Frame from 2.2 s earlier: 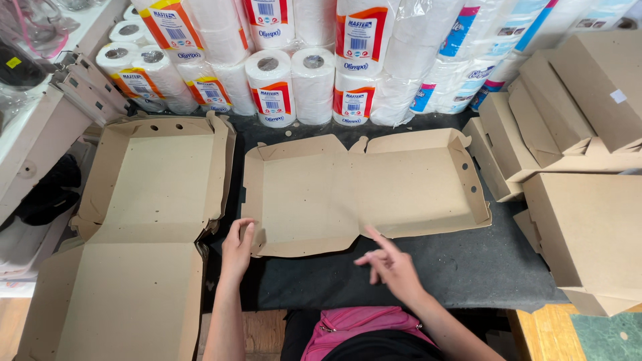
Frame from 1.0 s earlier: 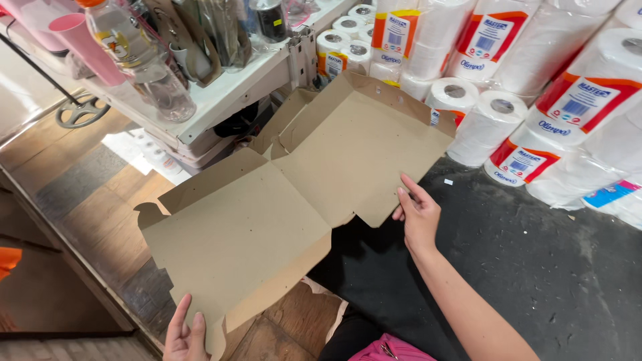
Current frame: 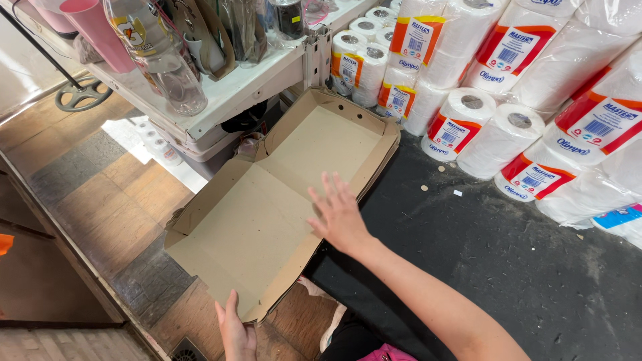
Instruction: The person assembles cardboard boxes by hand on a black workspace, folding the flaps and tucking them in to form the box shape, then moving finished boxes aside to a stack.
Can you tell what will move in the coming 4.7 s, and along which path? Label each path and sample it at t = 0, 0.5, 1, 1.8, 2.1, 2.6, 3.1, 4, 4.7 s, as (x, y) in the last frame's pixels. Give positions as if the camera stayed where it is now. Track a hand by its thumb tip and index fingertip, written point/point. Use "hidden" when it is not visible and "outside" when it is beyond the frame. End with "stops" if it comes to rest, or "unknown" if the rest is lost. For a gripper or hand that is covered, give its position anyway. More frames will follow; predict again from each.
brown cardboard pizza box: (286, 189) (285, 187) (316, 198) stops
brown cardboard pizza box with white sticker: outside outside outside outside outside hidden outside outside (584, 269)
left hand: (232, 293)/(223, 285) (238, 288)/(230, 282) (243, 289)/(197, 286) (487, 312)/(493, 295) (486, 314)/(491, 295) (487, 309)/(490, 288) (585, 314)/(621, 285) (471, 253)/(431, 194) (523, 273)/(539, 256)
right hand: (313, 212)/(318, 180) (299, 245)/(298, 202) (367, 220)/(375, 192) outside outside outside (599, 350)/outside outside (582, 291)/(624, 260)

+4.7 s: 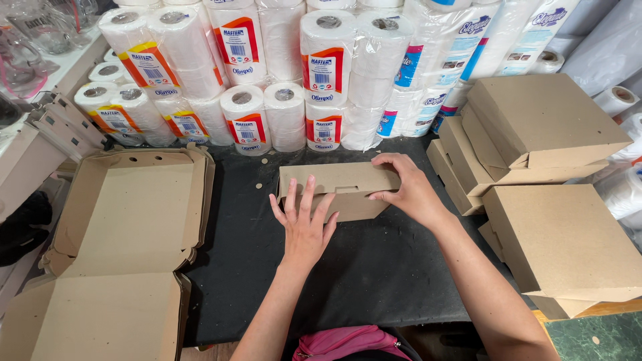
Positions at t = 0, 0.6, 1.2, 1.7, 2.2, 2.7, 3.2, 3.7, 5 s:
brown cardboard pizza box with white sticker: (339, 191) (338, 186) (333, 173) (334, 182) (332, 186) (332, 191) (333, 192) (333, 199) (362, 201)
left hand: (336, 210)/(333, 193) (336, 208)/(333, 183) (334, 222)/(325, 200) (306, 223)/(282, 187) (306, 232)/(283, 197) (294, 218)/(283, 208) (300, 216)/(295, 222) (296, 236)/(284, 237) (347, 280)/(352, 281)
right hand: (370, 197)/(375, 162) (377, 205)/(390, 176) (383, 189)/(387, 161) (392, 200)/(394, 195) (401, 192)/(398, 204) (428, 186)/(418, 206) (419, 186)/(413, 207) (423, 188)/(420, 207) (424, 222)/(422, 213)

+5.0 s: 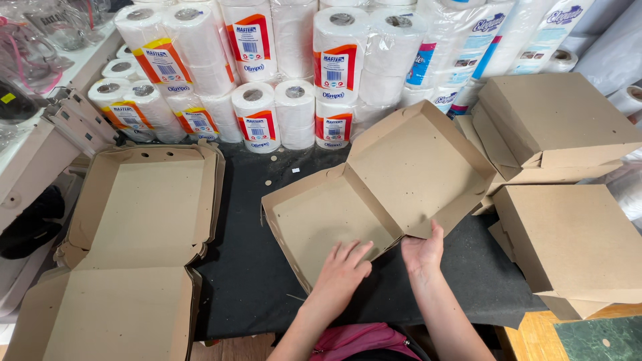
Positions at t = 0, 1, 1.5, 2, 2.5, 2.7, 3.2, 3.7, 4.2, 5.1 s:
brown cardboard pizza box with white sticker: (373, 199) (369, 202) (358, 204) (365, 202) (339, 208) (319, 208) (319, 204) (318, 205) (318, 205) (325, 214)
left hand: (358, 278)/(363, 278) (329, 261)/(331, 251) (326, 261)/(330, 257) (326, 261)/(329, 256) (293, 255)/(295, 254) (275, 256)/(278, 256) (350, 256)/(351, 251) (353, 256)/(349, 249) (353, 256)/(349, 250) (357, 163)/(358, 154)
right hand: (434, 220)/(432, 212) (361, 267)/(356, 255) (359, 249)/(357, 248) (374, 247)/(370, 248) (400, 256)/(404, 243) (380, 250)/(380, 250) (418, 243)/(420, 235) (410, 245)/(406, 240) (435, 233)/(425, 241) (458, 221)/(469, 232)

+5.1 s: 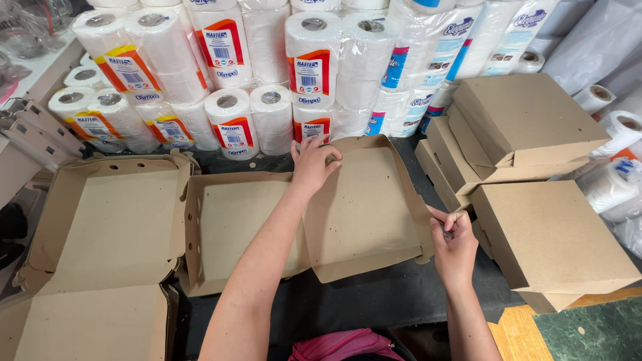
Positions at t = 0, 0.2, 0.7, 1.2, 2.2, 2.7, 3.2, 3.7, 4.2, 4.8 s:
brown cardboard pizza box with white sticker: (306, 219) (312, 214) (321, 172) (302, 187) (295, 194) (298, 195) (320, 205) (321, 204) (319, 205) (320, 209)
left hand: (337, 165)/(337, 157) (347, 157)/(345, 146) (285, 109)/(258, 115) (238, 217)/(235, 209) (307, 229)/(310, 230) (315, 236)/(316, 235) (280, 258)/(275, 258) (228, 253)/(232, 248) (204, 257)/(210, 253) (211, 230)/(212, 222)
right hand: (436, 221)/(447, 231) (433, 225)/(447, 231) (411, 242)/(412, 231) (350, 261)/(354, 252) (379, 231)/(377, 222) (383, 229)/(381, 220) (412, 237)/(411, 232) (303, 244)/(297, 244) (306, 253)/(299, 256) (377, 258)/(376, 241)

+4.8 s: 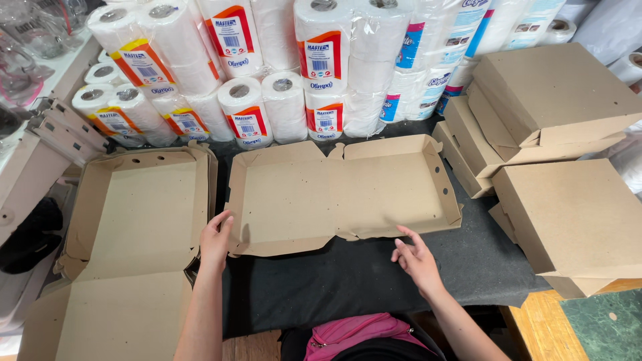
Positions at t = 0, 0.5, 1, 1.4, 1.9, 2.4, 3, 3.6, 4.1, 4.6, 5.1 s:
brown cardboard pizza box with white sticker: (336, 196) (291, 234) (130, 283) (132, 277) (140, 275) (130, 277) stops
brown cardboard pizza box: (570, 219) (570, 219) (570, 219) (570, 219) (570, 219) (570, 219) (570, 219) (570, 219) (438, 208) (310, 200) (319, 193)
left hand: (230, 218)/(231, 211) (151, 340)/(144, 321) outside outside outside outside (328, 254)/(324, 240) (373, 268)/(368, 247) (366, 249)/(365, 232) (309, 221)/(312, 201) (323, 208)/(330, 200)
right hand: (395, 243)/(394, 226) (390, 241)/(384, 226) (235, 206)/(226, 195) (193, 231)/(183, 214) (181, 316)/(161, 287) (178, 313)/(163, 267) (422, 260)/(447, 229) (563, 262)/(543, 275) (435, 286)/(430, 283) (371, 250)/(400, 194) (371, 209)/(373, 167)

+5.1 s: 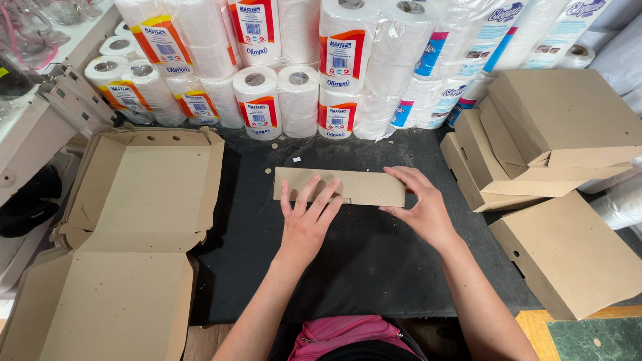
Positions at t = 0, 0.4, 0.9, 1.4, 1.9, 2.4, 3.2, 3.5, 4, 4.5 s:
brown cardboard pizza box: (341, 188) (349, 185) (350, 176) (344, 165) (344, 175) (344, 176) (343, 175) (344, 176) (344, 178) (344, 198)
left hand: (334, 204)/(341, 197) (343, 203)/(356, 191) (352, 216)/(353, 175) (330, 206)/(311, 160) (326, 217)/(313, 183) (325, 220)/(313, 189) (324, 218)/(312, 189) (300, 197)/(303, 191) (290, 198)/(288, 207) (316, 271)/(320, 257)
right hand: (380, 211)/(387, 169) (390, 202)/(394, 162) (407, 188)/(412, 160) (400, 187)/(404, 167) (406, 180)/(405, 193) (411, 178)/(405, 194) (430, 170)/(413, 184) (445, 172)/(427, 191) (452, 178)/(434, 199) (405, 170)/(411, 161)

